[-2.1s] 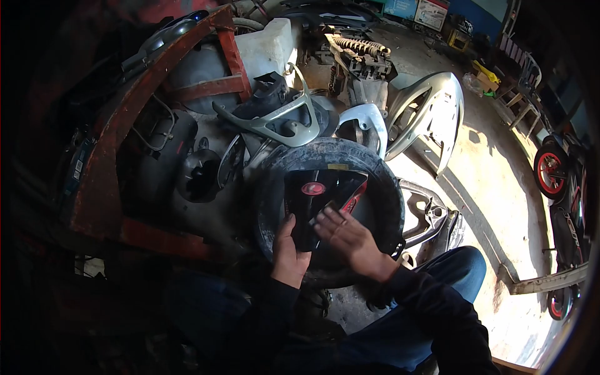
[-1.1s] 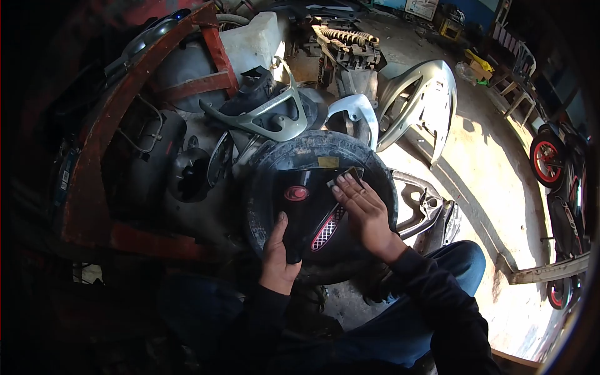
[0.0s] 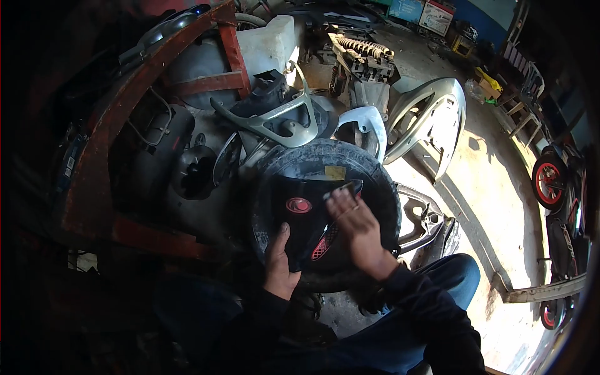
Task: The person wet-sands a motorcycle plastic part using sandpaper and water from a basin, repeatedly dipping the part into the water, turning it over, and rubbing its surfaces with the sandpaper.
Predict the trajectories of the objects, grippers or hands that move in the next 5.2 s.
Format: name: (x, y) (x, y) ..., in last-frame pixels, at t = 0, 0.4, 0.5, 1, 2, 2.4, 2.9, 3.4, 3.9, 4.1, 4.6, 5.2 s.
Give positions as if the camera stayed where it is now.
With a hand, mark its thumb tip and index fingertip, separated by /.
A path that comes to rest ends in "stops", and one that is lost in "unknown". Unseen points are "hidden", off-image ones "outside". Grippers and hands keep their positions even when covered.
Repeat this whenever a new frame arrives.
folded piece of sandpaper: (339, 193) (335, 203) (351, 186) (365, 182) (354, 196) (361, 187) (352, 193) (336, 206) (327, 217) (349, 194) (356, 209) (349, 217)
left hand: (285, 223)/(295, 215) (286, 224)/(295, 215) (286, 224)/(293, 214) (291, 225)/(298, 217) (299, 227)/(290, 212) (303, 230)/(293, 215) (299, 227)/(293, 215) (296, 225)/(296, 213) (292, 225)/(295, 217) (295, 228)/(291, 215) (281, 222)/(284, 210) (284, 221)/(289, 211)
right hand: (342, 223)/(329, 201) (342, 230)/(329, 208) (351, 213)/(341, 188) (361, 206)/(354, 178) (349, 221)/(343, 194) (354, 211)/(352, 183) (345, 220)/(342, 190) (337, 235)/(330, 205) (333, 240)/(323, 214) (340, 227)/(333, 201) (362, 216)/(352, 179) (346, 240)/(321, 203)

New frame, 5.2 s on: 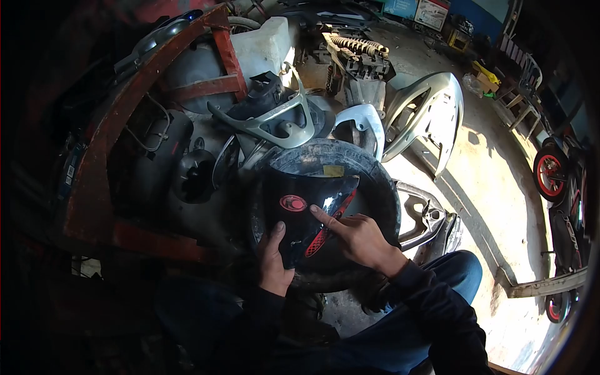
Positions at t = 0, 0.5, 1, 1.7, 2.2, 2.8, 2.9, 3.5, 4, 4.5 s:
black motorcycle panel with red emblem: (300, 212) (299, 215) (310, 222) (310, 218) (304, 183) (309, 183) (309, 183) (312, 186) (314, 185) (318, 182)
folded piece of sandpaper: (348, 216) (346, 220) (329, 223) (324, 214) (370, 188) (365, 180) stops
left hand: (280, 222)/(285, 212) (293, 222)/(288, 215) (300, 229)/(295, 232) (298, 218)/(298, 217) (275, 181)/(280, 182) (271, 189)/(286, 186) (273, 190)/(287, 187) (282, 191)/(293, 192) (300, 200)/(302, 194) (309, 215)/(304, 192)
right hand: (343, 240)/(316, 203) (347, 223)/(344, 213) (333, 221)/(331, 218) (326, 216)/(322, 211) (368, 198)/(363, 184) (367, 189)/(366, 166) (366, 188)/(366, 166) (370, 186)/(367, 165) stops

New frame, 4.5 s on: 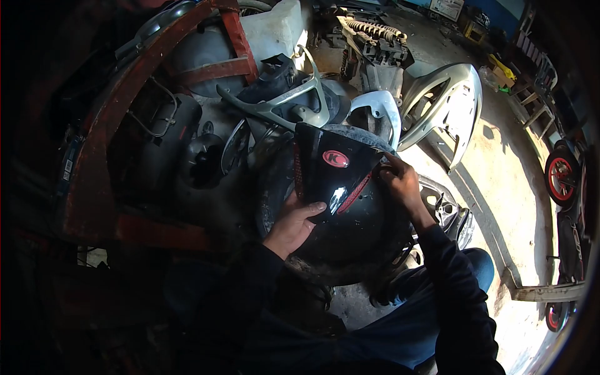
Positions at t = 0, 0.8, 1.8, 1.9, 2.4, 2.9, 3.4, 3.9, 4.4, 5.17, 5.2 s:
black motorcycle panel with red emblem: (334, 172) (331, 166) (333, 173) (328, 176) (327, 182) (336, 199) (338, 201) (337, 207) (339, 207) (347, 201) (346, 200)
folded piece of sandpaper: (385, 167) (342, 189) (338, 189) (353, 176) (345, 174) (351, 177) (350, 179) (348, 178) (354, 166) (365, 154) (362, 161)
left hand: (324, 207)/(319, 182) (327, 210)/(322, 178) (323, 220)/(330, 193) (321, 221)/(327, 195) (324, 230)/(334, 200) (326, 234)/(327, 196) (326, 236)/(334, 198) (333, 236)/(333, 198) (333, 236)/(333, 199) (330, 231)/(332, 199) (331, 231)/(333, 199)
right hand: (384, 173)/(387, 152) (347, 219)/(335, 194) (339, 220)/(328, 192) (343, 209)/(333, 185) (342, 211)/(332, 180) (350, 209)/(339, 183) (352, 207)/(338, 182) (349, 215)/(337, 189) (356, 200)/(344, 178) (360, 195)/(351, 171) (360, 193)/(352, 170)

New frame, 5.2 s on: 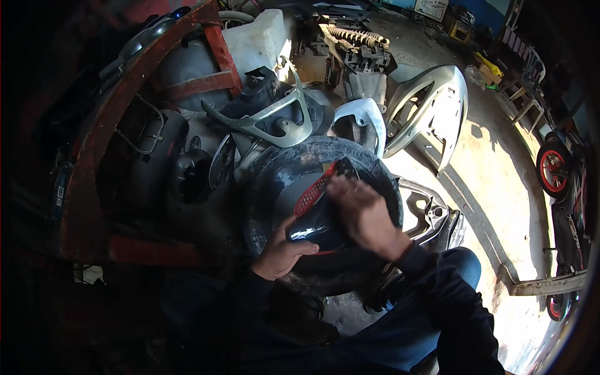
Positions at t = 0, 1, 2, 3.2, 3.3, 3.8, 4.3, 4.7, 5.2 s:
black motorcycle panel with red emblem: (328, 216) (326, 213) (329, 217) (329, 193) (330, 196) (319, 222) (306, 217) (311, 193) (300, 186)
folded piece of sandpaper: (341, 176) (341, 181) (342, 183) (365, 172) (361, 175) (337, 192) (313, 189) (306, 200) (315, 189)
left hand: (314, 246)/(315, 214) (307, 247)/(307, 215) (312, 250)/(313, 210) (322, 240)/(317, 205) (322, 242)/(318, 210) (273, 198)/(319, 211) (275, 205)/(314, 212) (268, 221)/(294, 206) (285, 233)/(299, 208)
right hand: (341, 209)/(332, 186) (336, 220)/(331, 190) (338, 222)/(324, 199) (361, 172)/(357, 159) (357, 172)/(353, 157) (333, 196)/(322, 195) (314, 225)/(298, 212) (309, 240)/(293, 221) (324, 211)/(317, 188)

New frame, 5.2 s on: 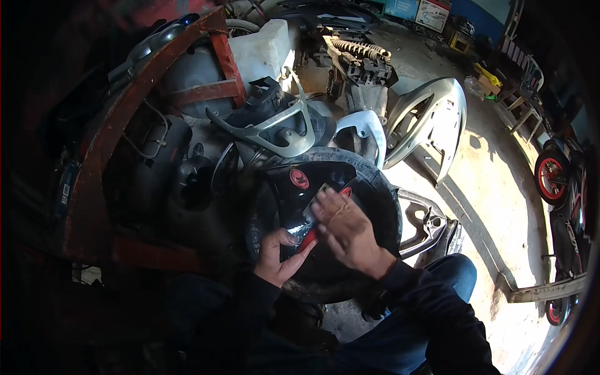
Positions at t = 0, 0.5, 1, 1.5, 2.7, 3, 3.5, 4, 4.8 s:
folded piece of sandpaper: (320, 198) (323, 200) (317, 205) (320, 203) (299, 225) (311, 202) (317, 201) (302, 221) (311, 207)
left hand: (289, 240)/(302, 216) (289, 242)/(299, 224) (301, 249)/(301, 247) (308, 252)/(292, 243) (283, 196)/(312, 200) (289, 203)/(318, 201) (313, 214)/(303, 192) (286, 194)/(315, 200) (295, 188)/(322, 197)
right hand: (328, 219)/(321, 198) (329, 229)/(319, 208) (326, 238)/(312, 218) (326, 230)/(316, 213) (308, 265)/(294, 242) (315, 236)/(305, 211) (321, 235)/(313, 207) (312, 255)/(301, 233) (317, 243)/(306, 219)

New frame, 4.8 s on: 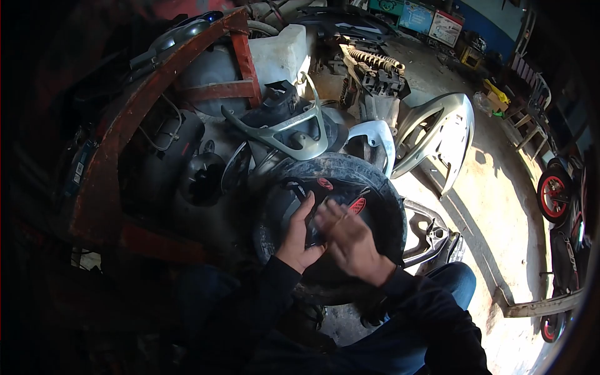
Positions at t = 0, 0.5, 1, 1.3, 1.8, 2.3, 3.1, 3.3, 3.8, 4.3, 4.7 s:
folded piece of sandpaper: (325, 207) (336, 193) (334, 192) (321, 215) (321, 222) (323, 214) (331, 196) (329, 197) (331, 196) (345, 184) (346, 185)
left hand: (312, 188)/(336, 199) (307, 185)/(332, 193) (298, 188)/(319, 191) (303, 195)/(328, 194) (299, 195)/(325, 205) (307, 192)/(336, 199) (297, 189)/(322, 194) (305, 188)/(330, 193) (301, 193)/(324, 196) (304, 195)/(323, 197) (312, 210)/(326, 207)
right hand: (329, 242)/(320, 218) (339, 223)/(333, 199) (332, 229)/(329, 201) (324, 255)/(314, 232) (324, 263)/(315, 239) (328, 248)/(317, 226) (333, 225)/(329, 200) (333, 230)/(326, 207) (332, 222)/(328, 201) (348, 207)/(345, 182) (342, 225)/(334, 203)

